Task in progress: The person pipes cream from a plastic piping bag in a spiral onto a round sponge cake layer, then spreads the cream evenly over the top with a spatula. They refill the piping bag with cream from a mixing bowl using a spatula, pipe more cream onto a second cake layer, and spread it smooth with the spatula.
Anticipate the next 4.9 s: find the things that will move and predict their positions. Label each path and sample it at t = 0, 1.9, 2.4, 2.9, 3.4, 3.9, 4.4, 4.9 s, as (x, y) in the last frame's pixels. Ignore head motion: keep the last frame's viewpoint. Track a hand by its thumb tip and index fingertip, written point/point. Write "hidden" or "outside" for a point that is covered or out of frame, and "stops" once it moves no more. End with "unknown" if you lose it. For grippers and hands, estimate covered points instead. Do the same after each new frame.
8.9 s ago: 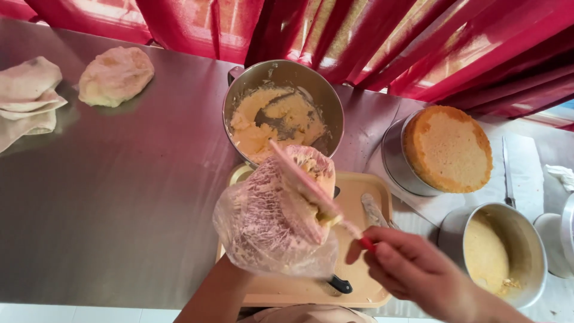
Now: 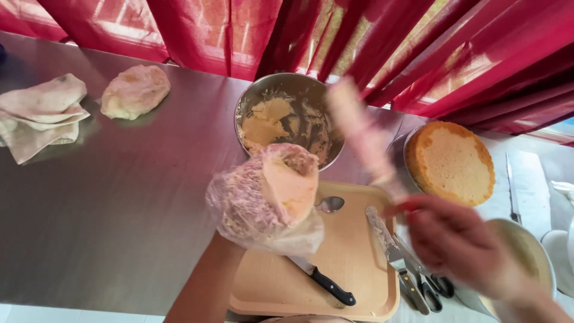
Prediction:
clear plastic piping bag: hidden hidden (373, 284) outside outside outside outside outside
red silicone spatula: (381, 170) (307, 153) (373, 162) hidden hidden hidden hidden hidden
right hand: (420, 222)/(395, 209) (338, 147)/(331, 131) (438, 302)/(401, 265) outside outside outside outside outside

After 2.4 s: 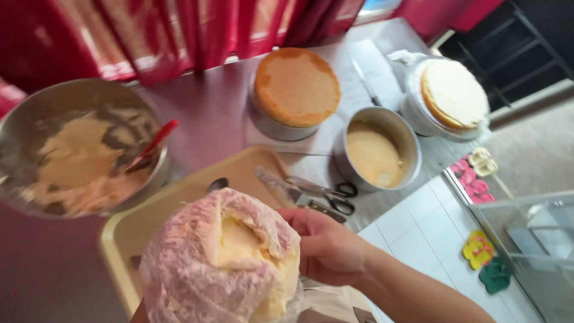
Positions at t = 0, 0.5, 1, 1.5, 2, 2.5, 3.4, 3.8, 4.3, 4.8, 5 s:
clear plastic piping bag: (222, 260) (515, 217) outside outside outside (539, 70) (539, 80) (549, 82) (546, 76) (549, 63) (538, 49)
right hand: (281, 236)/(251, 219) outside (573, 187)/(556, 192) outside outside (552, 50)/(530, 75) (533, 69)/(520, 88) (545, 70)/(534, 91) (541, 63)/(540, 77) (557, 40)/(550, 59) (547, 27)/(535, 52)

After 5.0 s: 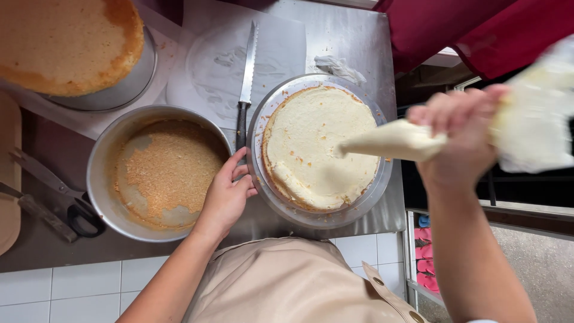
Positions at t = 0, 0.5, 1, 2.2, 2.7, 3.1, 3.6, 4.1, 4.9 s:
clear plastic piping bag: (457, 130) (345, 97) (349, 56) (453, 74) (468, 130) (458, 164) (417, 159) outside outside
metal offset spatula: (18, 197) (18, 197) (18, 197) (18, 197) (18, 197) (18, 197) (18, 197) (18, 197) outside
left hand: (249, 177)/(246, 150) (253, 178)/(248, 150) (252, 179)/(247, 152) (251, 181)/(246, 152) (253, 181)/(246, 152) (254, 180)/(246, 151) (231, 168)/(192, 115) outside outside
right hand: (495, 94)/(453, 133) (308, 102)/(308, 106) (313, 63)/(309, 65) (420, 69)/(416, 78) (436, 115)/(433, 125) (423, 142)/(425, 157) (445, 114)/(438, 140) (73, 167)/(71, 125) outside

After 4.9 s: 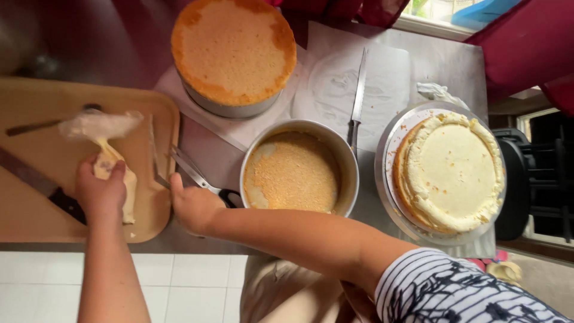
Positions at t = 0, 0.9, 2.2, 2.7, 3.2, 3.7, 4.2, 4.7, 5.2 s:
clear plastic piping bag: (109, 161) hidden (180, 181) hidden hidden hidden hidden hidden hidden
metal offset spatula: (162, 179) (536, 205) (471, 138) (482, 152) (485, 142) (487, 160) (486, 127) (505, 166) (482, 156)
cream-topped sponge cake: (450, 172) (450, 172) (442, 161) (448, 162) (457, 160) (458, 163) (464, 165) (460, 168) (461, 171)
left hand: (122, 162)/(99, 156) (375, 185)/(360, 167) (383, 196)/(362, 181) (382, 170)/(367, 156) (394, 189)/(370, 172) (389, 144)/(372, 131) (399, 186)/(369, 168) (391, 153)/(368, 137) (392, 177)/(368, 160)
right hand: (181, 212)/(179, 190) (563, 229)/(565, 199) (522, 146)/(497, 140) (546, 157)/(507, 149) (539, 152)/(508, 143) (551, 162)/(515, 158) (546, 130)/(514, 126) (567, 157)/(530, 160) (542, 157)/(508, 153)

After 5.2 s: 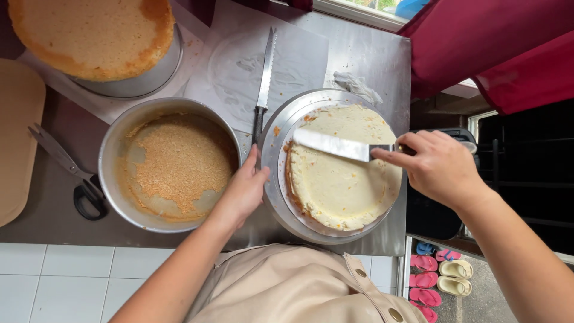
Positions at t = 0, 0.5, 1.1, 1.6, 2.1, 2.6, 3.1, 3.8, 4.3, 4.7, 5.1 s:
metal offset spatula: (365, 153) (394, 136) (365, 161) (357, 146) (361, 140) (377, 154) (368, 141) (388, 133) (352, 165) (381, 132) (357, 170)
cream-topped sponge cake: (344, 167) (343, 170) (339, 170) (336, 169) (334, 165) (329, 163) (333, 165) (334, 164) (337, 160) (339, 159) (342, 161)
left hand: (267, 169)/(254, 149) (264, 151)/(251, 131) (267, 143)/(258, 126) (259, 163)/(254, 146) (261, 164)/(255, 147) (259, 130)/(257, 117) (255, 176)/(255, 163) (254, 149)/(254, 138) (260, 139)/(262, 129) (257, 145)/(255, 134) (263, 140)/(259, 131)
right hand: (409, 158)/(375, 151) (437, 148)/(402, 138) (411, 166)/(375, 160) (401, 162)/(368, 148) (402, 153)/(370, 142) (419, 166)/(382, 154) (402, 159)/(375, 147) (421, 154)/(393, 141) (397, 184)/(358, 167) (423, 152)/(388, 139) (406, 178)/(366, 172)

